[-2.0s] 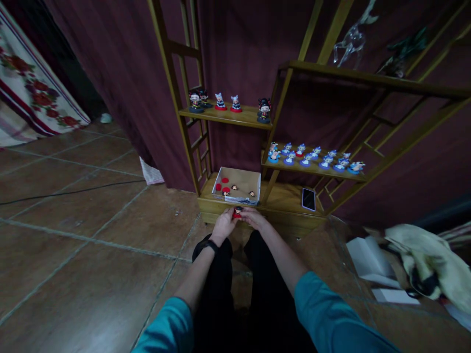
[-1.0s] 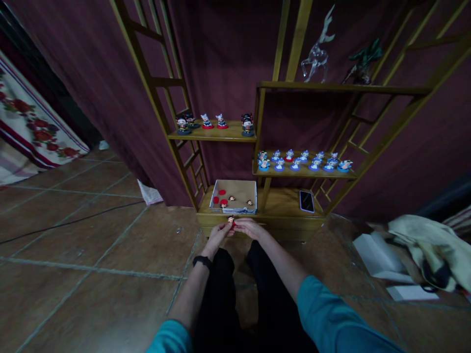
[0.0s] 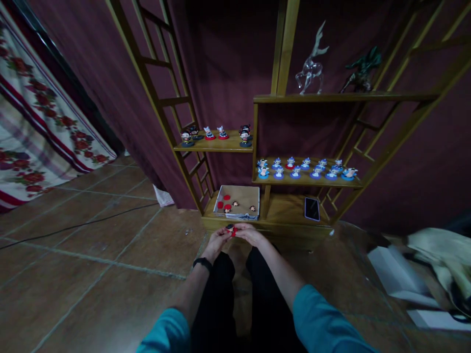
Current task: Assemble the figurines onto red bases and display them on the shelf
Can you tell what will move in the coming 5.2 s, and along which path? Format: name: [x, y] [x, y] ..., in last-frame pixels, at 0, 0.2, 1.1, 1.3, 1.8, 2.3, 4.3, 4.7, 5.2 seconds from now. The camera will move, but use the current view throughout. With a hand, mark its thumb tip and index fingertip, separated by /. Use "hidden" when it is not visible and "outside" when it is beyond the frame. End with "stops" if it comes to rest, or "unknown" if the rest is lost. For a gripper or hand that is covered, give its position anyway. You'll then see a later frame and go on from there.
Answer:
small black-haired figurine on red base: [232, 230] [233, 231] [231, 232] [232, 231] [232, 229] [232, 229] [225, 198] [216, 138] [216, 136]
left hand: [233, 234]/[230, 231] [234, 234]/[231, 231] [232, 234]/[231, 230] [232, 233]/[230, 230] [232, 232]/[231, 228] [229, 231]/[230, 227] [221, 232]/[222, 225] stops
right hand: [235, 235]/[233, 227] [236, 236]/[234, 229] [233, 233]/[233, 231] [233, 233]/[233, 230] [233, 231]/[232, 228] [234, 232]/[233, 227] [221, 207]/[223, 201] [211, 148]/[214, 140] [213, 145]/[217, 141]

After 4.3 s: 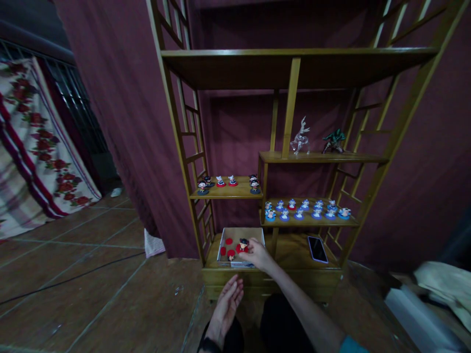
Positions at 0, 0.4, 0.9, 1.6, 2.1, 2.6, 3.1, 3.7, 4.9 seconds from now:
small black-haired figurine on red base: [242, 245] [236, 189] [232, 186] [232, 188] [239, 180] [241, 181] stops
right hand: [240, 256]/[241, 248] [233, 198]/[234, 190] [230, 194]/[233, 189] [231, 189]/[230, 185] [239, 179]/[238, 175] [241, 182]/[241, 178] [238, 180]/[237, 174] [231, 183]/[229, 180] [217, 184]/[217, 180]

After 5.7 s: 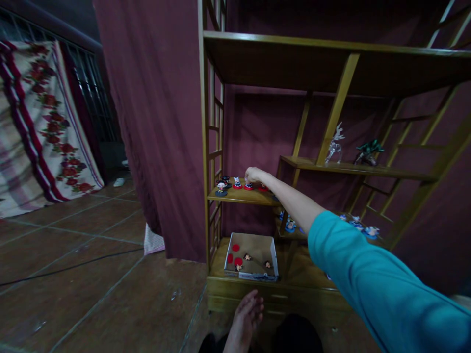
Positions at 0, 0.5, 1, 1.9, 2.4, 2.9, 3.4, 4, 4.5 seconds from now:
left hand: [253, 303]/[255, 293] [253, 302]/[256, 293] [254, 302]/[256, 292] [254, 301]/[256, 293] [254, 301]/[256, 292] [254, 302]/[256, 292] [251, 303]/[250, 294] [237, 258]/[237, 254] [222, 250]/[221, 247]

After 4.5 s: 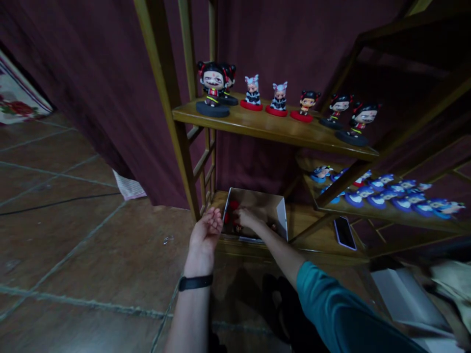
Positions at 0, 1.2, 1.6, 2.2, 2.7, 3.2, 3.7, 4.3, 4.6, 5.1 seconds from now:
round red base: [235, 218] [241, 216] [240, 216] [248, 219] [250, 216] [250, 218] [251, 219] [250, 219] [254, 221] [255, 223]
left hand: [214, 215]/[212, 210] [238, 219]/[236, 215] [236, 220]/[233, 217] [244, 220]/[242, 219] [247, 217]/[245, 217] [249, 217]/[247, 217] [250, 217]/[248, 217] [251, 219]/[248, 217] stops
right hand: [236, 220]/[232, 216] [259, 213]/[255, 211] [253, 221]/[245, 217] [249, 215]/[251, 209] [252, 214]/[252, 208] [254, 215]/[253, 209] [253, 217]/[253, 209] [253, 218]/[252, 211] [256, 216]/[256, 206] [255, 220]/[252, 212]

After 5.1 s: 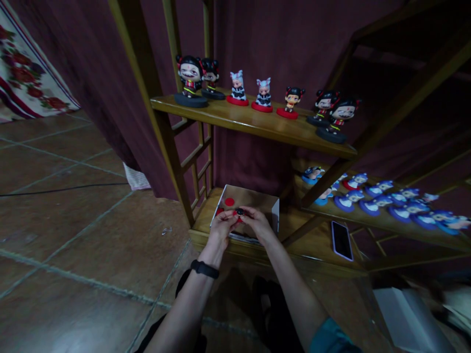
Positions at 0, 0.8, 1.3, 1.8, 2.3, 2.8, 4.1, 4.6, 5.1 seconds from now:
round red base: [238, 218] [237, 215] hidden hidden hidden [241, 222] [242, 221] [239, 224] [236, 230]
small black-haired figurine: [239, 213] [242, 210] [248, 212] [251, 215] [251, 217] [241, 215] [239, 215] [236, 217] [230, 226]
left hand: [239, 216]/[235, 213] [244, 219]/[240, 208] [241, 224]/[244, 208] [241, 227]/[246, 211] [245, 225]/[248, 214] [244, 220]/[240, 217] [238, 220]/[237, 217] [234, 220]/[233, 218] [231, 231]/[229, 228]
right hand: [241, 217]/[240, 208] [243, 215]/[242, 207] [246, 218]/[245, 207] [248, 221]/[247, 207] [250, 222]/[249, 209] [245, 221]/[242, 213] [248, 218]/[244, 213] [246, 223]/[243, 216] [243, 229]/[240, 223]

